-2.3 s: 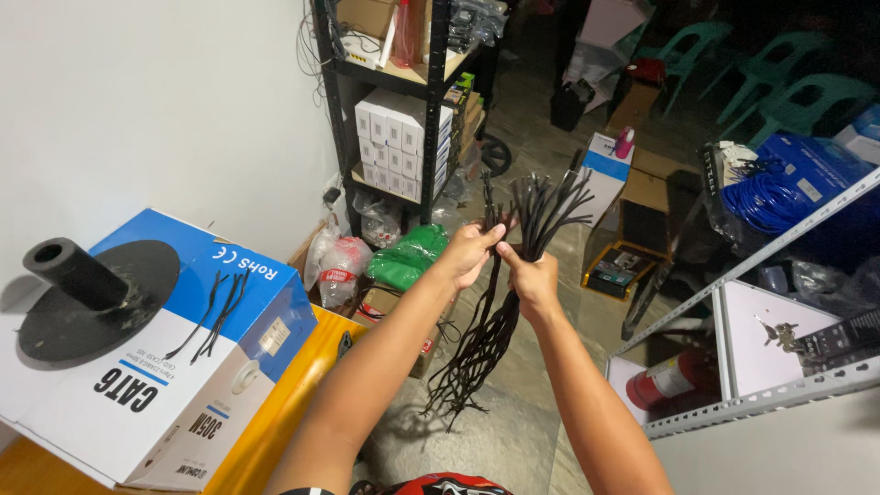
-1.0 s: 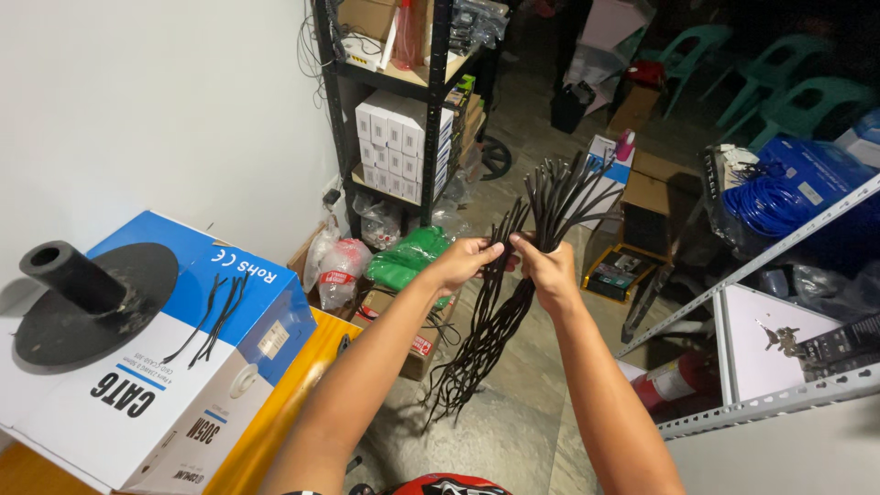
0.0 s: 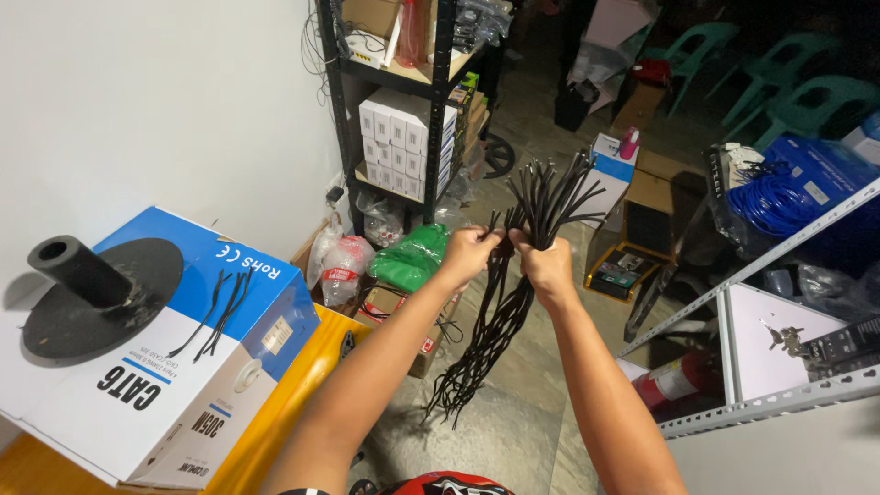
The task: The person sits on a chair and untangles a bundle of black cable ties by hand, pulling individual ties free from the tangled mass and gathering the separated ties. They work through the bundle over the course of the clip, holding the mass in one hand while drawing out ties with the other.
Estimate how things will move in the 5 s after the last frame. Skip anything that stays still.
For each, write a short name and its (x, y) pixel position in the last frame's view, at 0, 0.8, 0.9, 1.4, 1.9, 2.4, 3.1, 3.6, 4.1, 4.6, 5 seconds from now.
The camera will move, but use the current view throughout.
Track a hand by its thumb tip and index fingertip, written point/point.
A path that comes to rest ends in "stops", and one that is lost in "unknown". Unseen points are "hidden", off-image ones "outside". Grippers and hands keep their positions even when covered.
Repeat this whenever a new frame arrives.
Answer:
left hand: (503, 230)/(498, 245) (502, 224)/(510, 246) (510, 235)/(514, 251) (509, 234)/(515, 243) (511, 233)/(520, 240) (513, 242)/(519, 251) (502, 228)/(505, 249) (502, 230)/(506, 248) (536, 240)/(524, 230) (518, 206)/(511, 227) (542, 233)/(527, 240)
right hand: (513, 235)/(513, 241) (515, 243)/(512, 241) (518, 244)/(514, 240) (521, 239)/(515, 243) (524, 237)/(522, 234) (527, 232)/(524, 230) (518, 238)/(513, 234) (519, 239)/(514, 234) (494, 264)/(496, 261) (481, 275)/(496, 242) (493, 263)/(491, 259)

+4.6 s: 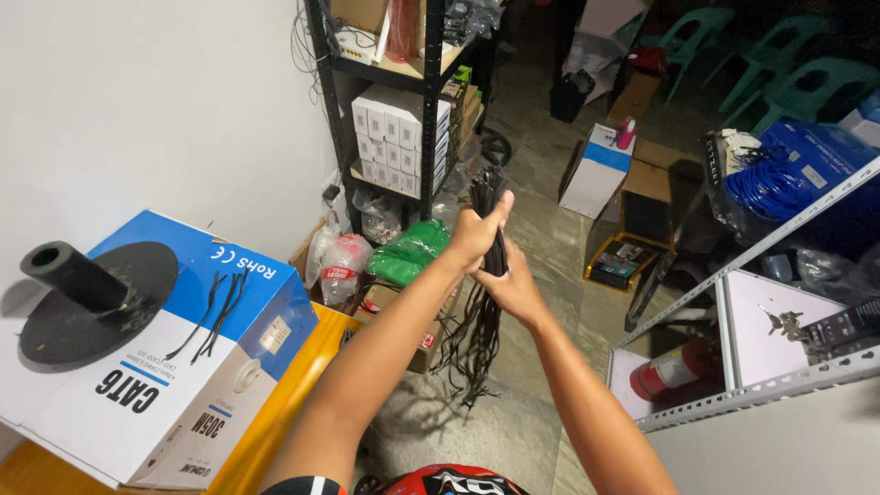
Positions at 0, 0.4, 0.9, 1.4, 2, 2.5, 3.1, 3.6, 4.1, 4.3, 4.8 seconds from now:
bundle of long black cable ties: (491, 286) (499, 291) (500, 201) (517, 256) (506, 245) (485, 274) (472, 312) (468, 294) (436, 262) (400, 276) (300, 379)
left hand: (511, 199)/(505, 220) (536, 225)/(522, 232) (490, 9)/(489, 50) (518, 154)/(512, 189) (519, 170)/(525, 188) (486, 159)/(479, 186) (493, 232)/(490, 244) (487, 264)/(482, 276) (427, 327)/(427, 324) (384, 339)/(388, 331) outside/(239, 471)
right hand: (476, 269)/(490, 236) (489, 256)/(487, 253) (482, 377)/(490, 386) (510, 440)/(536, 414) (481, 263)/(485, 280) (467, 362)/(469, 370) (446, 378)/(452, 379) (467, 229)/(461, 251) (464, 165)/(468, 172) (428, 171)/(427, 176) (343, 259)/(341, 265)

